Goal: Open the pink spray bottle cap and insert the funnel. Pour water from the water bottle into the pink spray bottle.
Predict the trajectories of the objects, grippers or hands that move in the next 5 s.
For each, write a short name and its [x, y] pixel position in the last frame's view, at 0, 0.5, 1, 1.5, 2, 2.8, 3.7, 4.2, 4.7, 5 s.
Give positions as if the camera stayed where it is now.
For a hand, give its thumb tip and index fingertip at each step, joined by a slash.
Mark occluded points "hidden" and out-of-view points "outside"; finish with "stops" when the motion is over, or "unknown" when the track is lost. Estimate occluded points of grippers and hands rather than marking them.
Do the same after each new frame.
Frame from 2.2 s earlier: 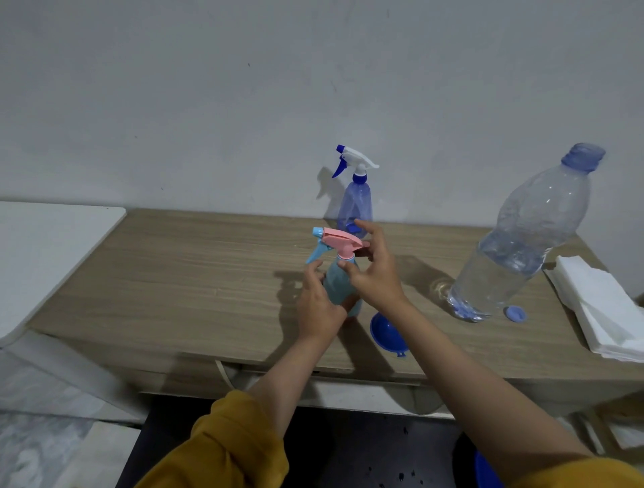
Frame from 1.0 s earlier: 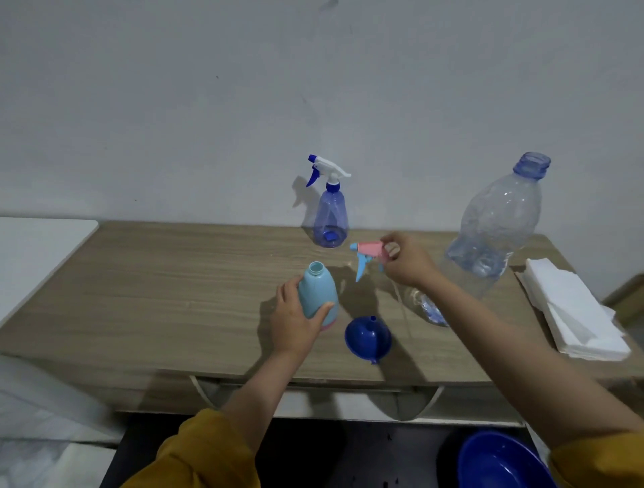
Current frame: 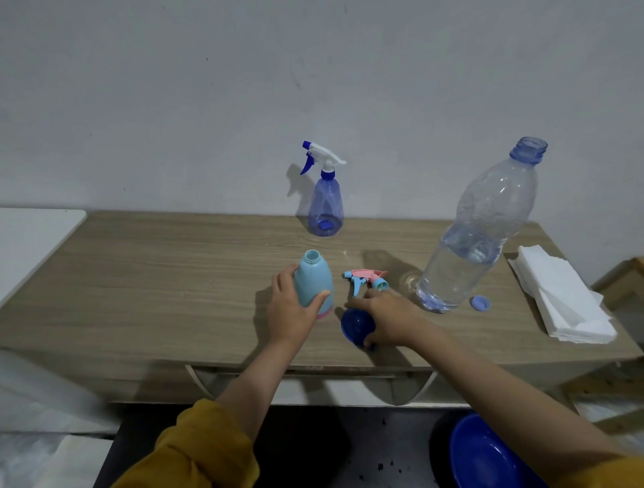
light blue spray bottle with pink base: [314, 284] [314, 282] [314, 283] [310, 284] [312, 282] [324, 293] [319, 294] stops
blue funnel: [357, 326] [350, 240] [314, 227] [312, 242] stops
large clear plastic water bottle: [481, 228] [481, 228] [481, 228] [481, 228] [481, 228] [481, 228] [476, 293] [470, 324] [475, 337] [472, 339]
left hand: [328, 292]/[295, 267] [326, 293]/[298, 267] [327, 292]/[297, 270] [329, 287]/[298, 268] [330, 289]/[294, 264] [339, 251]/[298, 226] [337, 253]/[303, 225] [331, 258]/[300, 226] stops
right hand: [365, 345]/[347, 301] [346, 250]/[364, 215] [308, 248]/[338, 220] [303, 267]/[335, 239] [326, 270]/[343, 232] [452, 208]/[541, 151] [418, 256]/[412, 185] [387, 285]/[366, 224] [378, 298]/[356, 242] [372, 298]/[347, 242]

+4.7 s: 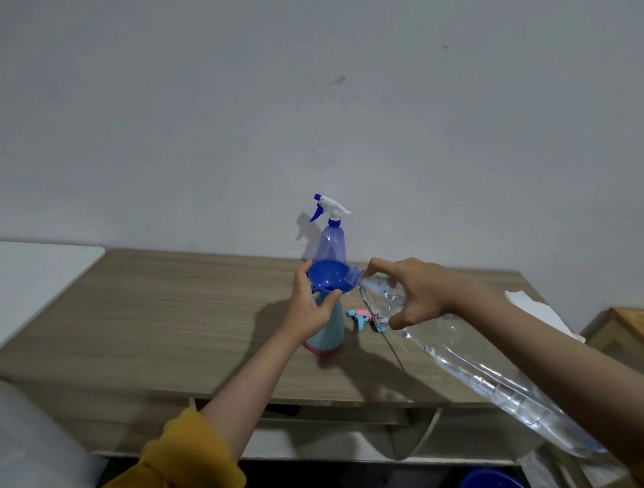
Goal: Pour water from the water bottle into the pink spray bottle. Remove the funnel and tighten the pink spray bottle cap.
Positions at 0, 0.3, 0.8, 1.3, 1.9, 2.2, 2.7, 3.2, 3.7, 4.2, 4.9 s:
blue funnel: [329, 277] [328, 277] [329, 276] [329, 276] [331, 277] [331, 278] [334, 278] [323, 276] [374, 277] [362, 364] [357, 366]
large clear plastic water bottle: [473, 360] [471, 362] [477, 364] [468, 356] [453, 278] [449, 270] [453, 262] stops
left hand: [339, 291]/[315, 261] [338, 292]/[314, 263] [338, 292]/[315, 262] [339, 291]/[315, 262] [339, 292]/[316, 264] [340, 292]/[317, 265] [342, 294]/[308, 261] [343, 313]/[304, 270] [343, 318]/[327, 295] stops
right hand: [387, 324]/[366, 276] [381, 324]/[358, 275] [385, 327]/[362, 280] [385, 323]/[362, 273] [426, 247]/[445, 191] [435, 250]/[471, 214] [437, 253]/[478, 224] [319, 302]/[309, 256] [362, 294]/[371, 258] [344, 371]/[370, 356] [373, 313]/[378, 301]

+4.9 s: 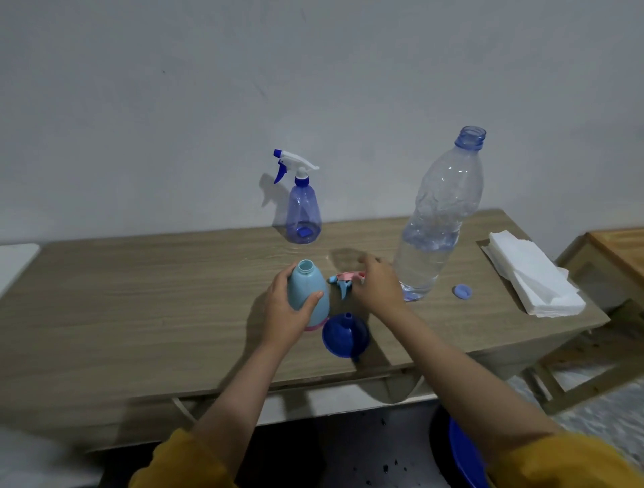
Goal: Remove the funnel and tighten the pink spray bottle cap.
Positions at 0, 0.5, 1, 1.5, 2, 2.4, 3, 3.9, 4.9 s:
pink spray head with blue trigger: [346, 279] [355, 222] [348, 161] [306, 259] [297, 252] [302, 247] [310, 246] [309, 248] [305, 239]
light blue spray bottle with pink base: [309, 293] [309, 290] [309, 292] [304, 296] [302, 294] [304, 294] [305, 294] [303, 295] [288, 304]
left hand: [320, 292]/[298, 265] [320, 293]/[300, 265] [321, 292]/[297, 268] [318, 295]/[299, 272] [324, 289]/[302, 266] [322, 290]/[299, 269] [320, 294]/[298, 269] [320, 296]/[299, 267] [283, 329]/[247, 294]
right hand: [355, 278]/[360, 264] [358, 233]/[365, 206] [336, 176]/[359, 146] [297, 275]/[308, 238] [289, 267]/[309, 231] [298, 272]/[317, 235] [297, 275]/[326, 244] [291, 271]/[327, 238] [291, 258]/[307, 234]

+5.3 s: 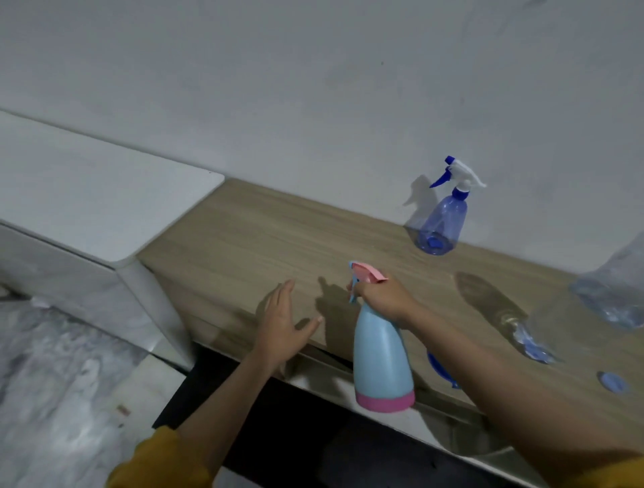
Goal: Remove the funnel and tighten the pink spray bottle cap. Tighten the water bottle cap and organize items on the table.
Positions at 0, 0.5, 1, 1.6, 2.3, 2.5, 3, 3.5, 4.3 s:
pink spray head with blue trigger: [366, 274] [330, 298] [362, 289] [386, 213] [397, 169] [391, 169] [397, 166] stops
light blue spray bottle with pink base: [381, 359] [361, 376] [391, 366] [386, 292] [392, 217] stops
large clear plastic water bottle: [596, 304] [596, 304] [596, 304] [596, 304] [596, 304] [596, 304] [596, 304] [596, 304] [628, 287]
small blue bottle cap: [612, 381] [612, 381] [612, 381] [612, 381] [612, 381] [612, 381] [612, 381] [612, 381] outside
left hand: [322, 316]/[290, 284] [303, 327]/[270, 295] [310, 326]/[279, 292] [397, 299]/[373, 258] [399, 230]/[382, 203] [398, 223]/[382, 198] [407, 223]/[380, 196] [517, 273]/[486, 233] outside
right hand: [355, 290]/[349, 288] [326, 312]/[326, 318] [356, 304]/[352, 307] [367, 212]/[381, 196] [396, 174]/[399, 170] [394, 174]/[396, 170] [397, 175]/[414, 155] [544, 363]/[539, 361] outside

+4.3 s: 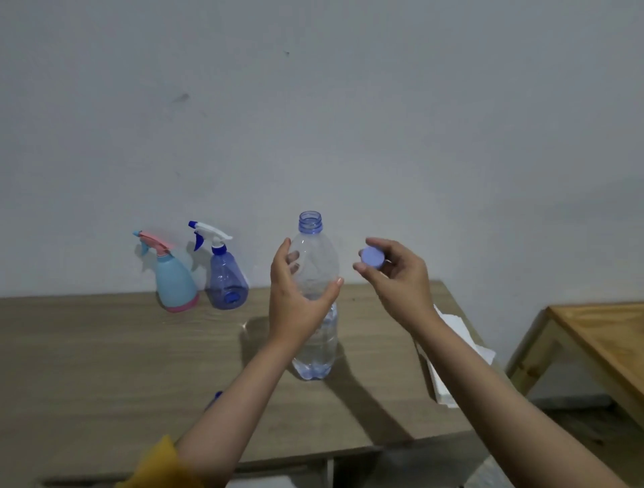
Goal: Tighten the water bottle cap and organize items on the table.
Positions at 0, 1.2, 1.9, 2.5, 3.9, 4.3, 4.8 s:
blue funnel: [214, 400] [214, 400] [214, 400] [214, 400] [280, 291] stops
large clear plastic water bottle: [314, 295] [310, 294] [311, 294] [309, 293] [323, 232] [317, 231] [313, 234]
small blue bottle cap: [372, 258] [304, 222] [307, 219] [307, 217] [323, 171] [316, 174] [314, 173]
left hand: [343, 281]/[291, 239] [336, 283]/[283, 242] [340, 283]/[286, 242] [285, 331]/[229, 292] [290, 301]/[271, 281] [293, 304]/[275, 286] [312, 313]/[293, 302]
right hand: [356, 265]/[364, 243] [299, 220]/[295, 208] [297, 225]/[309, 211] [303, 265]/[326, 238] [303, 269]/[332, 249] [294, 267]/[329, 247] [358, 313]/[363, 306]

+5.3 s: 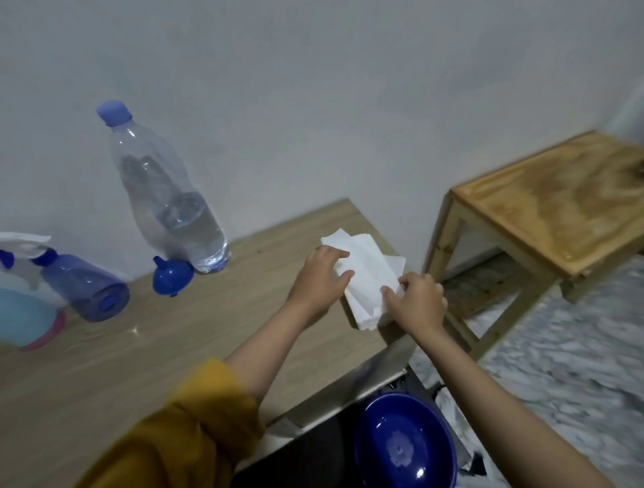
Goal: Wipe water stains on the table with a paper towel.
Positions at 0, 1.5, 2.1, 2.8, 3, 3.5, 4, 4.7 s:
white paper towel sheet: [364, 274] [369, 230] [180, 279] outside outside outside outside [13, 423]
left hand: [350, 271]/[349, 255] [313, 176]/[324, 173] [98, 277]/[97, 275] outside outside outside outside outside
right hand: [383, 285]/[400, 282] [413, 205]/[417, 202] [164, 329]/[148, 338] outside outside outside outside outside/[11, 381]

